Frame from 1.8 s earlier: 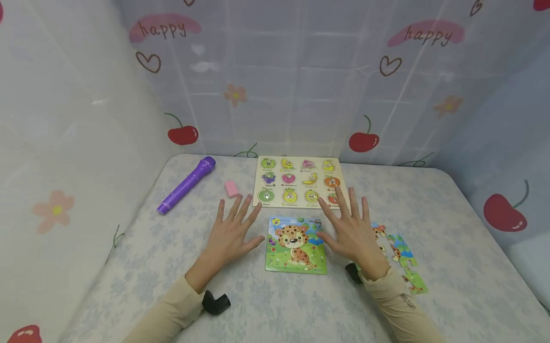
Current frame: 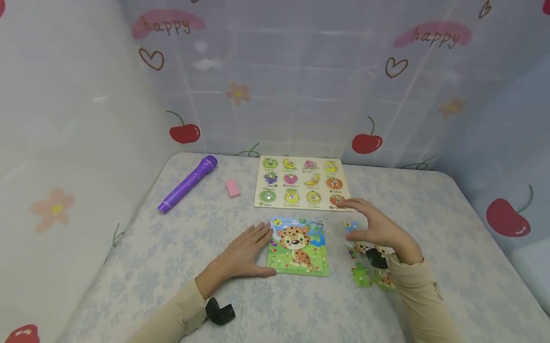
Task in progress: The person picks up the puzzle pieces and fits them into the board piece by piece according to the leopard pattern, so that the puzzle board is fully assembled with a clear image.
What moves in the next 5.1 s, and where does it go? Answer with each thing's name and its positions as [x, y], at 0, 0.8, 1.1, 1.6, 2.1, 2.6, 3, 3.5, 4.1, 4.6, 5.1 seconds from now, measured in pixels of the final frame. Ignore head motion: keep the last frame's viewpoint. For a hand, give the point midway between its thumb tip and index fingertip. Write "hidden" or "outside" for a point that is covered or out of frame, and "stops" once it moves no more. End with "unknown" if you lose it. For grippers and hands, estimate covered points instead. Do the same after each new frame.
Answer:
blue corner puzzle piece with yellow bee: [352, 228] [353, 228] [352, 229] [353, 230] [353, 228] [355, 230] [355, 229] [349, 228] [298, 231] [281, 228] [281, 227]
right hand: [343, 220] [350, 229] [351, 231] [351, 230] [351, 229] [357, 231] [357, 231] [352, 229] [301, 230] [286, 229] [285, 228]

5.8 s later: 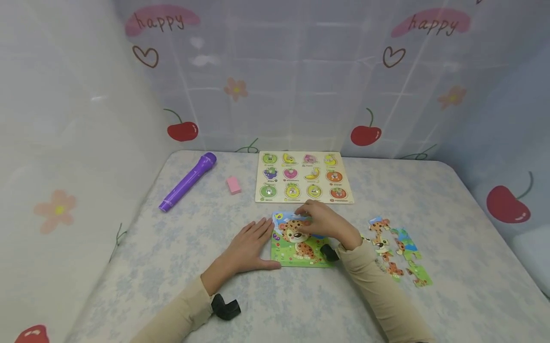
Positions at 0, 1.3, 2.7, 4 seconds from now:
right hand: [298, 224] [308, 225] [377, 224] [383, 225]

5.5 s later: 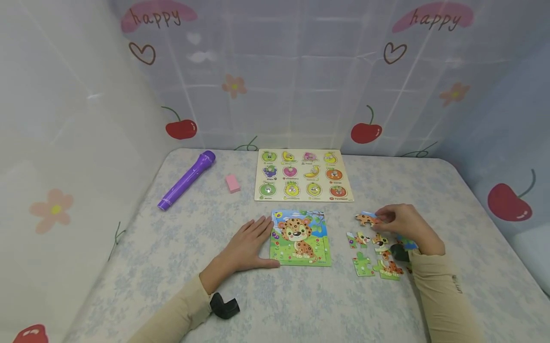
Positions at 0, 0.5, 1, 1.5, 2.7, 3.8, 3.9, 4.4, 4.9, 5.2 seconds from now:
puzzle piece with leopard forehead: [368, 219] [355, 220] [339, 219] [317, 220] [297, 220] stops
right hand: [375, 222] [364, 223] [347, 220] [325, 221] [304, 223] stops

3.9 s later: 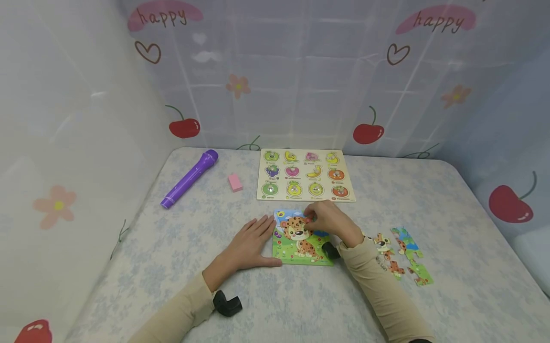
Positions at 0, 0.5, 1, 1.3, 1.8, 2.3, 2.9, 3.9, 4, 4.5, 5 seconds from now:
right hand: [305, 223] [306, 224] [305, 222] [306, 220] [306, 222] [305, 224] [315, 223] [371, 224] [373, 225] [391, 230] [401, 234]

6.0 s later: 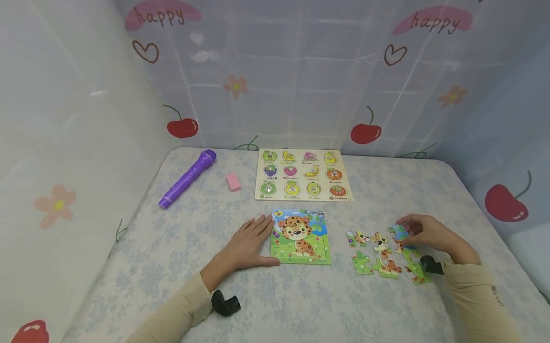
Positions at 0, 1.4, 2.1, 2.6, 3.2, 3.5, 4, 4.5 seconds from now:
blue corner puzzle piece with green foliage: [399, 232] [394, 237] [392, 236] [386, 233] [358, 225] [350, 224] [328, 223] [316, 220]
right hand: [400, 233] [396, 241] [394, 239] [389, 234] [363, 226] [354, 225] [334, 222] [320, 222]

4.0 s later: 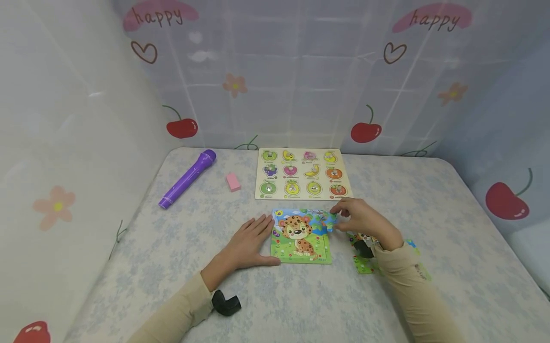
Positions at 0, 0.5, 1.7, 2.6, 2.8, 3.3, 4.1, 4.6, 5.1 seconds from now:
blue corner puzzle piece with green foliage: [328, 222] [316, 219] stops
right hand: [335, 221] [320, 221] [314, 221] [328, 214] [328, 215] [336, 222] [357, 237] [361, 240] [361, 240]

